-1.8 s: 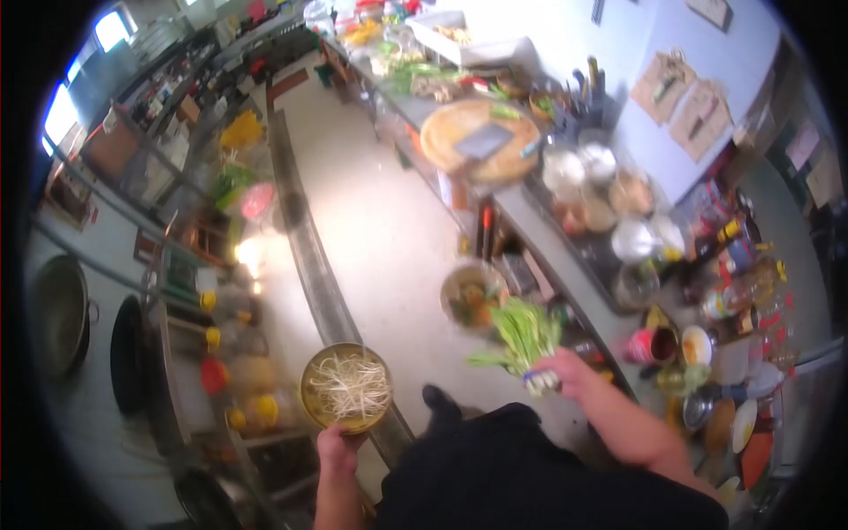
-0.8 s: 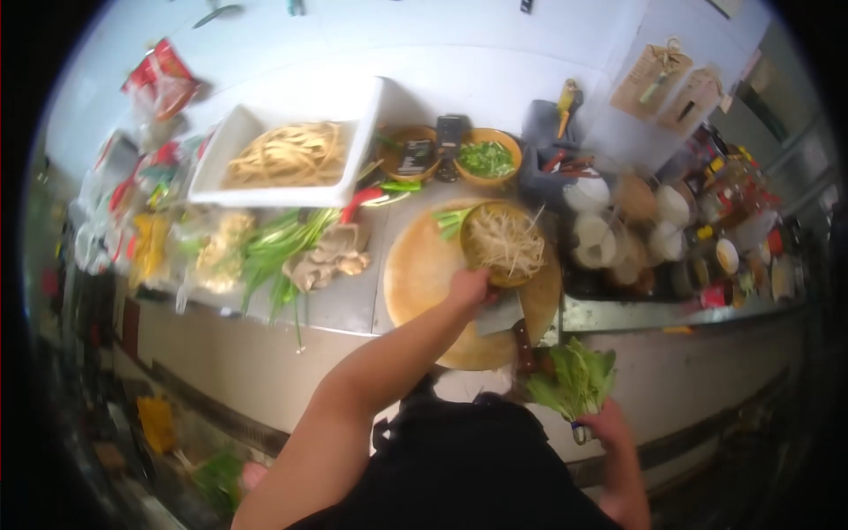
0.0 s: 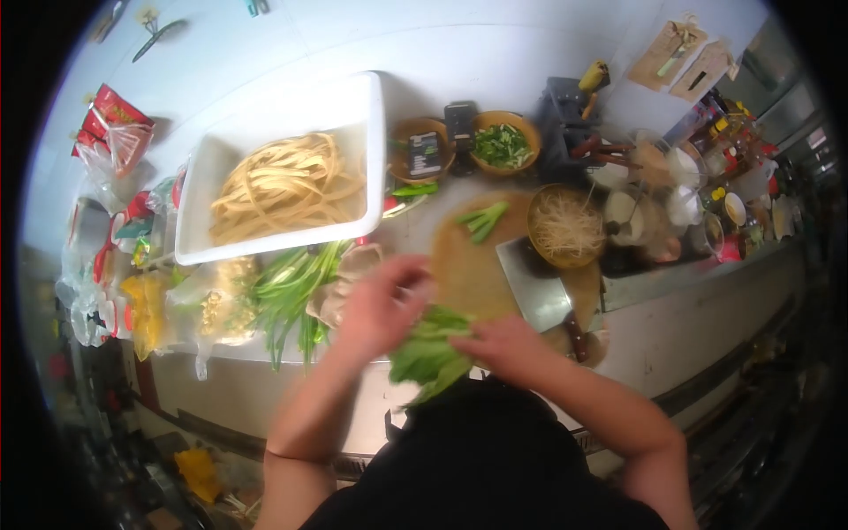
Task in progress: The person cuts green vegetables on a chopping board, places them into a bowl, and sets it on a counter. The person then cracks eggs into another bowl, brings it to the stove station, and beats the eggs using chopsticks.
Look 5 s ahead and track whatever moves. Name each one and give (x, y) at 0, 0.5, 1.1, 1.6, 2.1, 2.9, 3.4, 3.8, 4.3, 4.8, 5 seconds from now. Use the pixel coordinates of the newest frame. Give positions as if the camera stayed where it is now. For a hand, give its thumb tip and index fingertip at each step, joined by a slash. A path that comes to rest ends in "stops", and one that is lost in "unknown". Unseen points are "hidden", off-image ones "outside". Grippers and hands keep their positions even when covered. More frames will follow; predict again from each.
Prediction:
bunch of leafy greens: (435, 351) (456, 312) (445, 308) (455, 323) (445, 323) (468, 303) (472, 303) (504, 331) (500, 321) (485, 318) (478, 310)
stem ends tied with a blue band: (570, 351) (513, 307) (513, 307) (513, 307) (513, 307) (623, 364) hidden hidden hidden hidden hidden
cleaver with wooden handle: (537, 285) (535, 286) (557, 331) (523, 331) (504, 306) (640, 400) (583, 331) (569, 299) stops
left hand: (437, 295)/(437, 271) outside (483, 329)/(489, 299) (491, 336)/(488, 308) (477, 334)/(478, 307) (598, 375)/(621, 353) (473, 305)/(457, 273) (498, 309)/(502, 301) (484, 303)/(495, 296) (467, 296)/(491, 295) (455, 290)/(478, 289)
right hand: (484, 357)/(462, 342) (538, 336)/(540, 311) (588, 382)/(592, 371) (562, 379)/(555, 380) (536, 352)/(531, 352) (630, 440)/(617, 438) (588, 386)/(601, 364) (546, 340)/(556, 318) (530, 313)/(523, 313) (514, 310)/(519, 301) (529, 305)/(533, 297)

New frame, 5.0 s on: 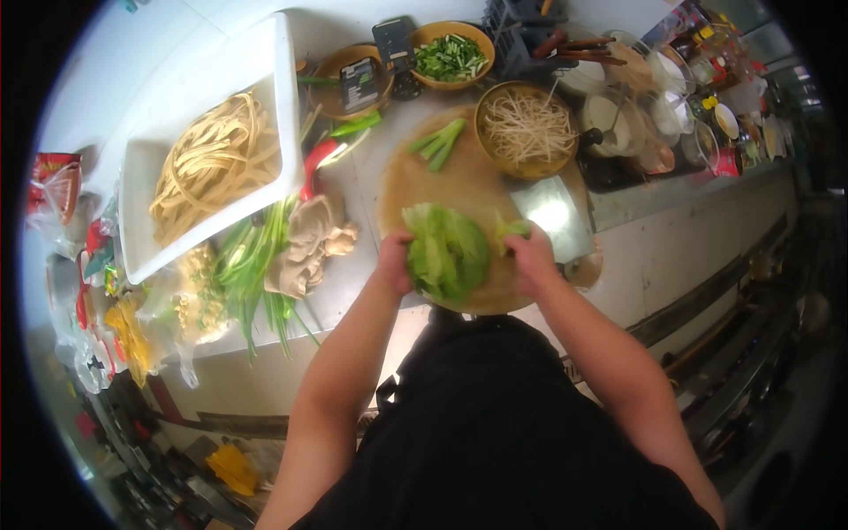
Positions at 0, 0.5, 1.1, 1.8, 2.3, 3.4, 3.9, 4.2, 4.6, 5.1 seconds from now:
bunch of leafy greens: (445, 252) (453, 261) (405, 265) (442, 279) (448, 269) (471, 257) (484, 255) (472, 256) (507, 267) (585, 268)
left hand: (415, 232)/(444, 225) (436, 239)/(454, 240) (391, 239)/(419, 226) (424, 251)/(461, 230) (436, 251)/(468, 240) (456, 235)/(482, 235) (475, 250)/(476, 234) (471, 254)/(468, 242) (462, 248)/(458, 230) (465, 250)/(472, 244)
right hand: (507, 237)/(509, 226) (597, 263)/(616, 246) (513, 270)/(498, 277) (458, 286)/(466, 279) (518, 246)/(519, 238) (507, 254)/(512, 242) (503, 259)/(512, 239) (476, 274)/(491, 223) (518, 271)/(523, 244) (628, 284)/(640, 284)

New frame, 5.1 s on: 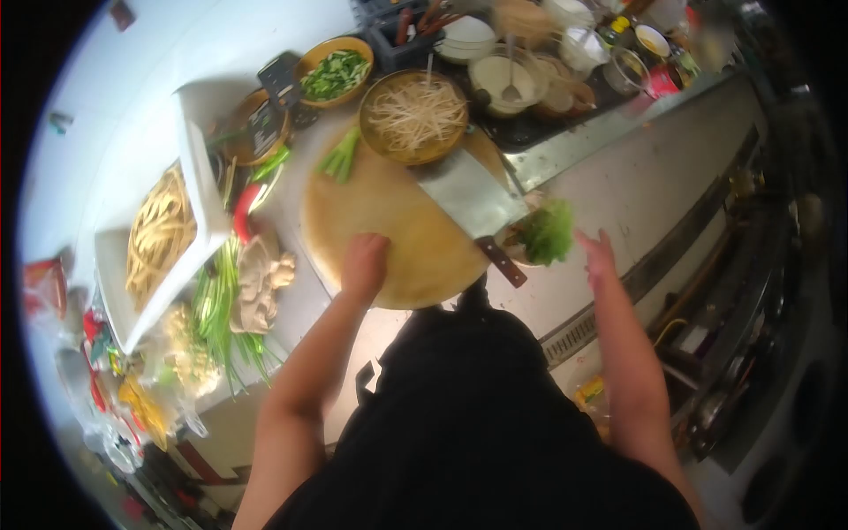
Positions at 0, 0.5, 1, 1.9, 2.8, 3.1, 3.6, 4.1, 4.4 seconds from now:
left hand: (384, 250)/(389, 242) (576, 235)/(586, 219) (578, 277)/(572, 266) (737, 152)/(733, 149) (748, 111)/(744, 108) (756, 112)/(752, 109) (747, 92)/(743, 91) (758, 89)/(755, 87) (752, 78)/(750, 77)
right hand: (574, 237)/(593, 232) (599, 353)/(597, 354) (668, 321)/(667, 319) (712, 267)/(710, 268) (751, 193)/(749, 193) (759, 182)/(759, 184) (780, 144)/(779, 144) (773, 139)/(773, 141) (779, 113)/(778, 114)

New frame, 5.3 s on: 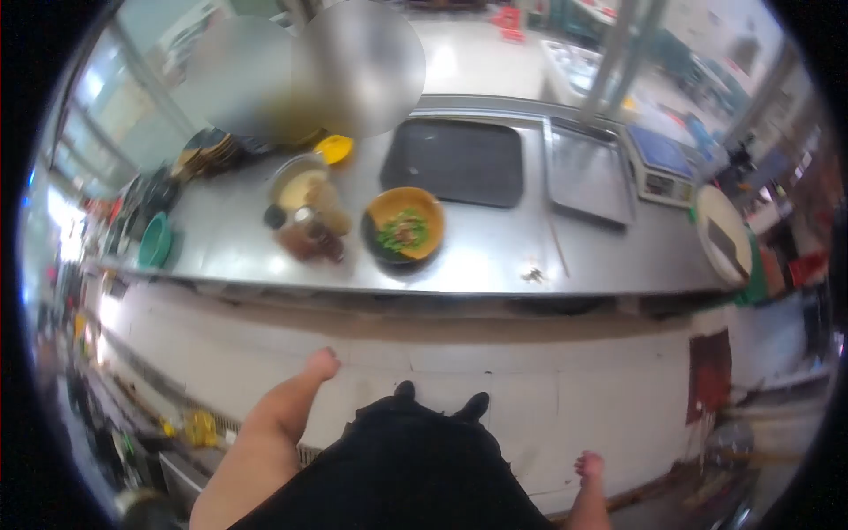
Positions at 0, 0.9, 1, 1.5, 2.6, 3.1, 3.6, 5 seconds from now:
orange and black bowl of stir-fried greens: (404, 227) (418, 209) (440, 165) (455, 152) hidden hidden hidden hidden
left hand: (342, 367)/(335, 362) (262, 435)/(264, 436) (267, 419)/(267, 419) (233, 394)/(235, 396) (169, 413)/(173, 418) (122, 375)/(125, 380) (108, 359)/(111, 363) (91, 317)/(92, 320)
right hand: (578, 453)/(575, 456) (436, 238)/(437, 237) (449, 191)/(448, 191) (465, 206)/(460, 213) (125, 303)/(130, 303) (150, 296)/(152, 293) (121, 300)/(124, 298) (94, 239)/(95, 240)

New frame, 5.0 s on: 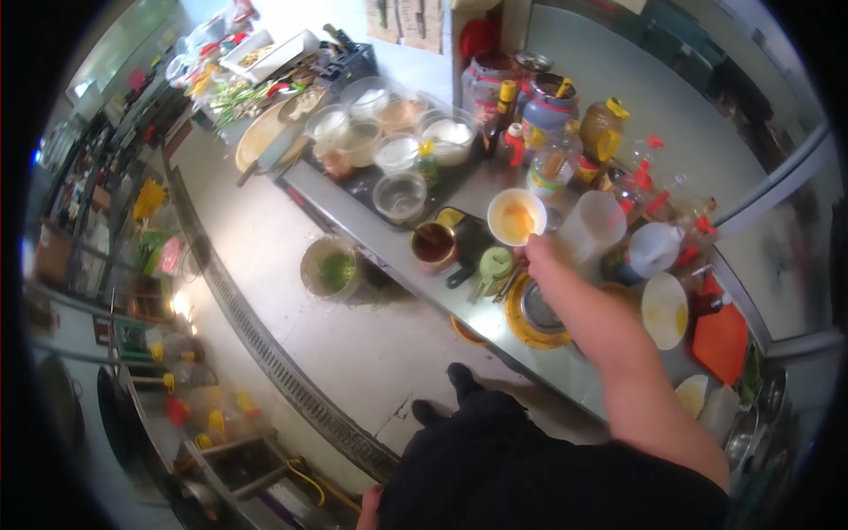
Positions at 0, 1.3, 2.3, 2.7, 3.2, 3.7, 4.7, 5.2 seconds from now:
small white bowl with egg residue: (517, 217) (683, 462) (696, 422) (717, 428) stops
thin clear plastic bag: hidden (703, 414) (703, 414) (708, 409) (706, 418) (716, 413) (724, 413) (724, 413)
brown egg: hidden hidden hidden hidden hidden (729, 444) (703, 473) (691, 472)
left hand: (385, 486)/(381, 484) (615, 450)/(619, 438) (630, 413)/(630, 398) (711, 436)/(721, 427) (708, 451)/(706, 450) (726, 408)/(724, 406) (662, 428)/(659, 424) (681, 428)/(680, 424)
right hand: (531, 242)/(523, 239) (669, 477)/(669, 471) (687, 439)/(682, 437) (727, 424)/(728, 419) (714, 429)/(715, 424) (725, 450)/(733, 438) (698, 473)/(707, 468) (686, 475)/(696, 468)

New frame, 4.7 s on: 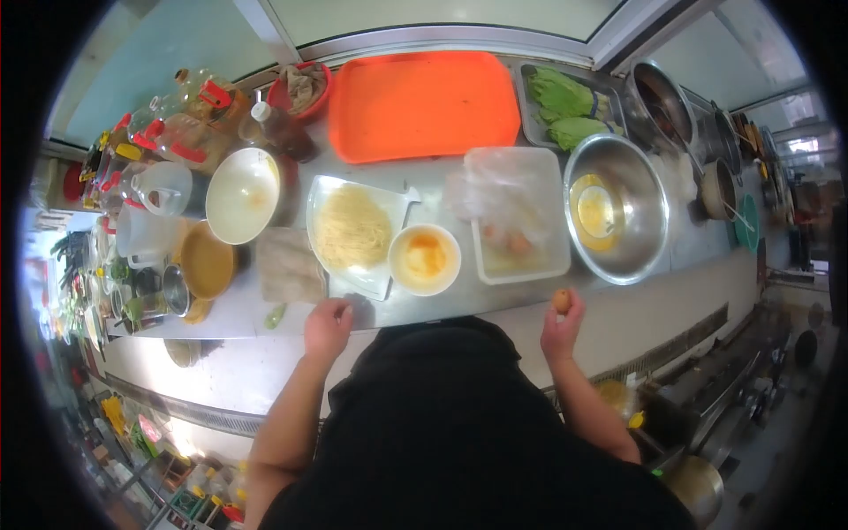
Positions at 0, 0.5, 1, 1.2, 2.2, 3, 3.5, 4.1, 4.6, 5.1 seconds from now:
brown egg: (562, 301) (543, 304) (432, 271) (422, 262) (427, 255) (425, 257) (427, 257) (429, 261) (421, 260) hidden
left hand: (347, 309)/(344, 305) (369, 297)/(367, 290) (429, 288)/(439, 253) (420, 281)/(421, 246) (426, 270)/(424, 242) (418, 271)/(427, 241) (413, 273)/(429, 241) (413, 279)/(427, 246) (426, 278)/(419, 247) (304, 348)/(306, 342)
right hand: (549, 307)/(566, 289) (535, 313)/(550, 295) (439, 272)/(433, 255) (433, 274)/(428, 249) (433, 270)/(429, 244) (448, 269)/(438, 246) (456, 270)/(443, 248) (457, 270)/(448, 249) (443, 270)/(438, 239) (446, 277)/(440, 253)

